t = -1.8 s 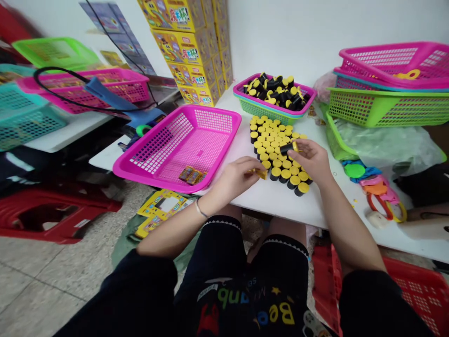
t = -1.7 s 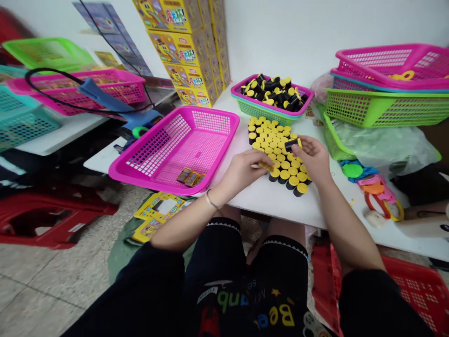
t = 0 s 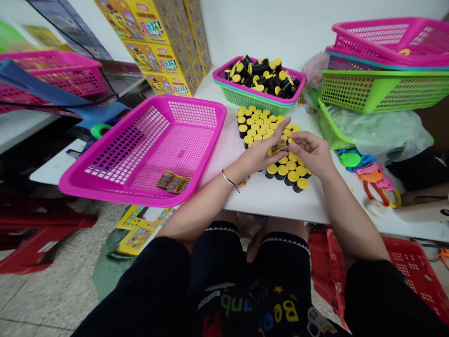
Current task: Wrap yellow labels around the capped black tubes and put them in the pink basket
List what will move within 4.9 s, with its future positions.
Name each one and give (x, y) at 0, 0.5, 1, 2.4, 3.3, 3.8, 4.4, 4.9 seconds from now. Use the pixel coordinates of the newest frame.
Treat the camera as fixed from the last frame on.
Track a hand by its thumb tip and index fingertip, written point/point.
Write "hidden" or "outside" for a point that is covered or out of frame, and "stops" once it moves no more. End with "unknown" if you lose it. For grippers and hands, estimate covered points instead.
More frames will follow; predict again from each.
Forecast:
black tube with yellow cap: (286, 143) (286, 140) (277, 147) (276, 150) (255, 177) (154, 182) (150, 185) (150, 185)
yellow printed label sleeve: (278, 147) (277, 143) (276, 150) (276, 153) (252, 181) (154, 182) (150, 185) (150, 185)
left hand: (286, 154)/(291, 119) (287, 144)/(284, 113) (288, 151)/(279, 123) unknown
right hand: (289, 147)/(287, 139) (277, 159)/(283, 132) (279, 163)/(274, 144) (273, 162)/(275, 152) (284, 158)/(291, 142) (282, 158)/(275, 157) (275, 164)/(272, 161) (269, 179)/(270, 169)

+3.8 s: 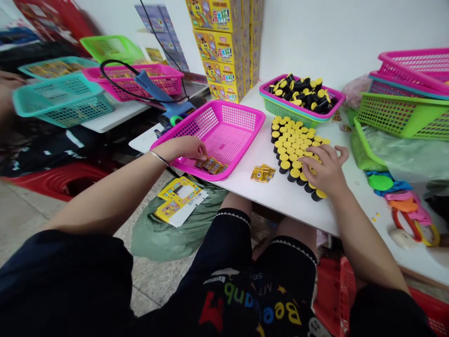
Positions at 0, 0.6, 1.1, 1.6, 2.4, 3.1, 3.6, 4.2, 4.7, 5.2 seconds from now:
black tube with yellow cap: hidden (293, 174) (292, 175) (307, 161) (334, 139) (329, 143) (327, 144) (314, 144) (311, 150) (308, 154)
yellow printed label sleeve: hidden (259, 175) (262, 173) (266, 173) (314, 140) (315, 141) (312, 145) (305, 145) (308, 154) (306, 156)
left hand: (206, 160)/(205, 158) (217, 157)/(220, 150) (252, 182)/(263, 178) (254, 177)/(266, 171) (321, 137)/(307, 147) (309, 138)/(306, 147) (318, 152)/(317, 141) (318, 153)/(313, 129) (318, 161)/(319, 139) (318, 163)/(318, 136)
right hand: (306, 164)/(300, 162) (299, 169)/(296, 165) (290, 180)/(293, 171) (298, 165)/(304, 158) (335, 140)/(337, 136) (337, 141)/(329, 141) (327, 148)/(328, 141) (306, 159)/(312, 138) (299, 167)/(306, 148) (301, 165)/(303, 152)

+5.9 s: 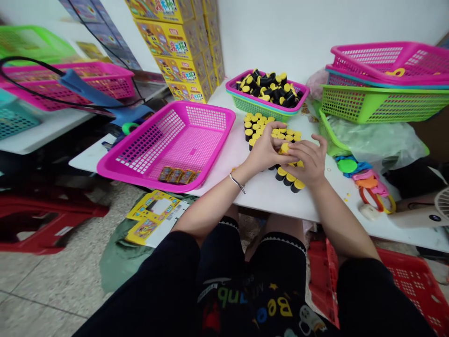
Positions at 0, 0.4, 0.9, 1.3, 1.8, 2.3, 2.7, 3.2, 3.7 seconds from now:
black tube with yellow cap: (283, 148) (225, 153) (152, 171) (157, 172) stops
black tube with yellow cap: hidden hidden hidden (268, 173) (270, 172) (277, 164) (283, 145) (310, 129) (295, 140)
yellow printed label sleeve: (279, 146) (221, 156) (152, 171) (157, 172) stops
yellow printed label sleeve: hidden hidden hidden hidden (237, 178) (239, 175) (256, 168) (288, 138) (285, 141)
left hand: (297, 159)/(287, 130) (243, 161)/(235, 150) (166, 170)/(156, 168) (176, 168)/(175, 163) (207, 161)/(217, 158) (238, 184)/(250, 173) (259, 169)/(258, 171) (286, 138)/(283, 140) (283, 140)/(289, 133)
right hand: (280, 161)/(284, 153) (282, 157)/(282, 146) (267, 172)/(262, 161) (269, 174)/(264, 170) (269, 175)/(269, 168) (272, 169)/(275, 161) (284, 150)/(290, 141) (318, 127)/(311, 125) (293, 143)/(296, 134)

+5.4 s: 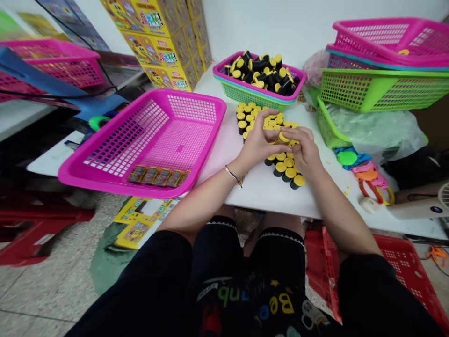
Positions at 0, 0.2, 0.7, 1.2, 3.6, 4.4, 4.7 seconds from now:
black tube with yellow cap: (282, 139) (282, 140) (279, 143) (278, 146) (126, 172) stops
black tube with yellow cap: hidden hidden hidden hidden (281, 156) (281, 143) (300, 127)
yellow printed label sleeve: (275, 139) (275, 140) (277, 147) (277, 150) (126, 172) stops
yellow printed label sleeve: hidden hidden hidden hidden (235, 173) (250, 171) (283, 119)
left hand: (292, 149)/(279, 110) (293, 148)/(279, 112) (291, 149)/(283, 127) (290, 154)/(284, 125) (229, 183)/(244, 174) (249, 176)/(251, 169) (280, 122)/(277, 127)
right hand: (294, 147)/(280, 135) (281, 159)/(279, 136) (280, 159)/(278, 139) (275, 159)/(275, 146) (275, 163)/(274, 154) (279, 149)/(279, 137) (300, 130)/(305, 120)

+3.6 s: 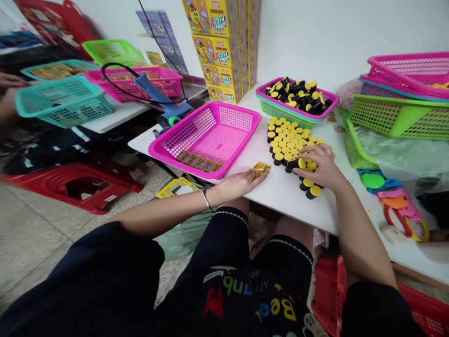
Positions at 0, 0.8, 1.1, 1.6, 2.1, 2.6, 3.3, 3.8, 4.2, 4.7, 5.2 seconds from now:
black tube with yellow cap: (300, 165) (303, 153) (322, 141) (319, 142) (313, 137) (311, 154) (308, 147) (307, 143) (300, 147) (298, 151) (283, 161)
yellow printed label sleeve: (257, 172) (270, 171) (306, 133) (305, 142) (301, 140) (300, 153) (298, 148) (299, 145) (297, 151) (297, 154) (279, 163)
left hand: (251, 180)/(264, 175) (269, 175)/(272, 170) (304, 134)/(301, 139) (299, 142)/(309, 136) (306, 146)/(310, 134) (306, 162)/(309, 150) (309, 156)/(310, 145) (312, 158)/(306, 125) (306, 154)/(308, 130) (310, 159)/(307, 127) (291, 166)/(291, 160)
right hand: (294, 169)/(295, 162) (299, 158)/(301, 148) (321, 143)/(328, 136) (326, 143)/(326, 137) (310, 147)/(314, 133) (309, 161)/(314, 149) (318, 152)/(308, 145) (295, 160)/(310, 136) (296, 162)/(298, 144) (293, 164)/(294, 151) (312, 156)/(319, 139)

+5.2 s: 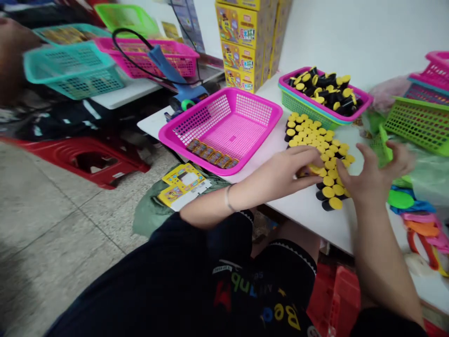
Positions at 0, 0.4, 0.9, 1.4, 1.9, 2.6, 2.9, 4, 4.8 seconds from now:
black tube with yellow cap: (314, 170) (240, 146) (239, 151) (239, 155) stops
black tube with yellow cap: hidden (326, 194) (327, 193) (323, 193) (324, 186) (371, 149) (371, 150) (339, 159) (331, 160)
yellow printed label sleeve: (307, 172) (240, 146) (239, 151) (239, 155) stops
yellow printed label sleeve: hidden (269, 175) (269, 175) (267, 179) (269, 183) (344, 148) (337, 155) (326, 161) (325, 165)
left hand: (323, 178)/(323, 170) (247, 145)/(245, 141) (256, 143)/(252, 133) (264, 201)/(268, 188) (260, 191)/(273, 191) (341, 149)/(329, 155) (334, 159)/(334, 154) (342, 175)/(346, 141) (341, 173)/(346, 152)
right hand: (338, 165)/(352, 147) (338, 165)/(341, 153) (318, 194)/(322, 183) (321, 196)/(320, 190) (321, 190)/(320, 182) (380, 148)/(375, 145) (383, 150)/(365, 145) (342, 168)/(342, 162) (318, 176)/(325, 155)

